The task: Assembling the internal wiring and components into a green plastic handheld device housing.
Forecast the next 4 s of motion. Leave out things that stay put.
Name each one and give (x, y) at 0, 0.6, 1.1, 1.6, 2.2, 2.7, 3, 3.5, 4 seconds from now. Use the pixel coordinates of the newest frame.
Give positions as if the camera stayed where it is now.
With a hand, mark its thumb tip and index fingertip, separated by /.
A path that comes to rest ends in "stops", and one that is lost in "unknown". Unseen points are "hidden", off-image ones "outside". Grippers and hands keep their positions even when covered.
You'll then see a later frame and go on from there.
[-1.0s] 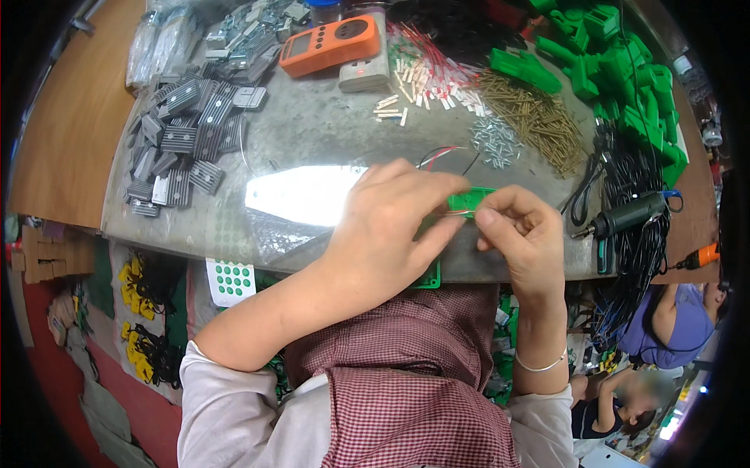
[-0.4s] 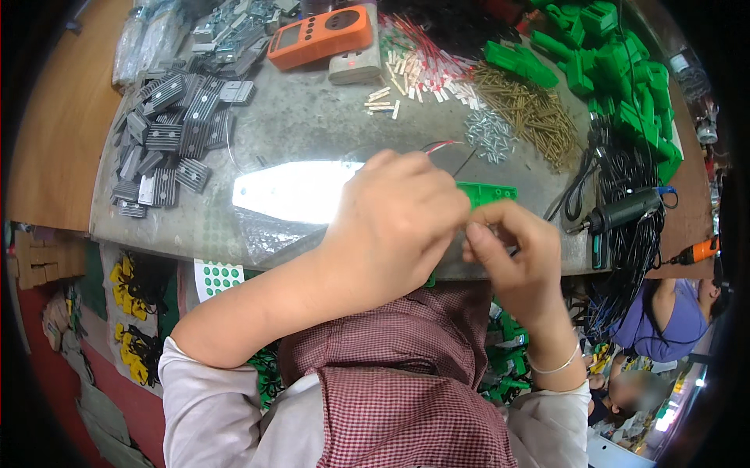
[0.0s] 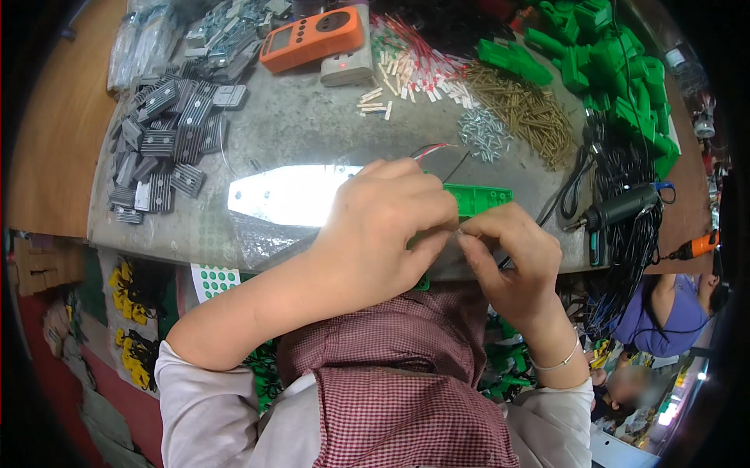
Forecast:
black power cord with stripped leads: (565, 197) (566, 198) (573, 192) (587, 182) (578, 195) (578, 200) (582, 197) (574, 195) (508, 249)
thin dark lead wire: (458, 165) (458, 165) (473, 193) (484, 216) (484, 222) (481, 231) (485, 225) (480, 225) (470, 225)
left hand: (435, 237)/(439, 226) (431, 246)/(443, 236) (445, 189)/(451, 171) (463, 215)/(468, 205) (472, 228)/(475, 215) (467, 232)/(477, 222) (465, 233)/(477, 223) (467, 234)/(472, 225) (229, 184)/(243, 170)
right hand: (460, 235)/(471, 226) (456, 245)/(461, 235) (522, 228)/(512, 221) (506, 231)/(505, 215) (494, 217)/(494, 230) (502, 217)/(500, 236) (503, 228)/(504, 223) (497, 229)/(500, 232) (544, 207)/(538, 221)

